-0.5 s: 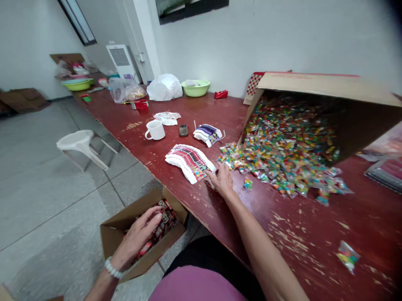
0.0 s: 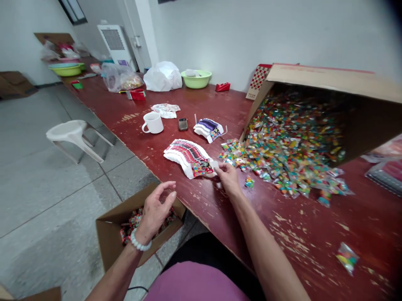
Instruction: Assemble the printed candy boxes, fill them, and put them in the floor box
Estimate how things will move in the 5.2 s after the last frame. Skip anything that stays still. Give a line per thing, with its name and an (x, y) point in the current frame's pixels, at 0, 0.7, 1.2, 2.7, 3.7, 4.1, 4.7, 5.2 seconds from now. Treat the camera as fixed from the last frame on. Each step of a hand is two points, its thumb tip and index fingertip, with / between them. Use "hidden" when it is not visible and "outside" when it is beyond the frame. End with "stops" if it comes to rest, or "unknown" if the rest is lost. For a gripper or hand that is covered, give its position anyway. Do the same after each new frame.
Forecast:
red printed candy box: (204, 169) (213, 236) (214, 216) (219, 239) (219, 240) (215, 221) (207, 217) (210, 217)
small clear packet of colorful candy: (249, 181) (249, 181) (249, 181) (249, 181) (249, 181) (249, 181) (260, 200) (245, 218)
left hand: (175, 193)/(175, 184) (215, 255)/(229, 243) (225, 226)/(224, 222) (222, 217)/(217, 204) (224, 213)/(232, 208) (218, 203)/(221, 198) (210, 211)/(206, 196) (213, 218)/(210, 202)
right hand: (214, 166)/(216, 168) (226, 205)/(224, 203) (225, 212)/(221, 215) (228, 217)/(228, 219) (228, 223)/(227, 227) (232, 200)/(228, 191) (267, 193)/(259, 191) (253, 220)/(248, 207)

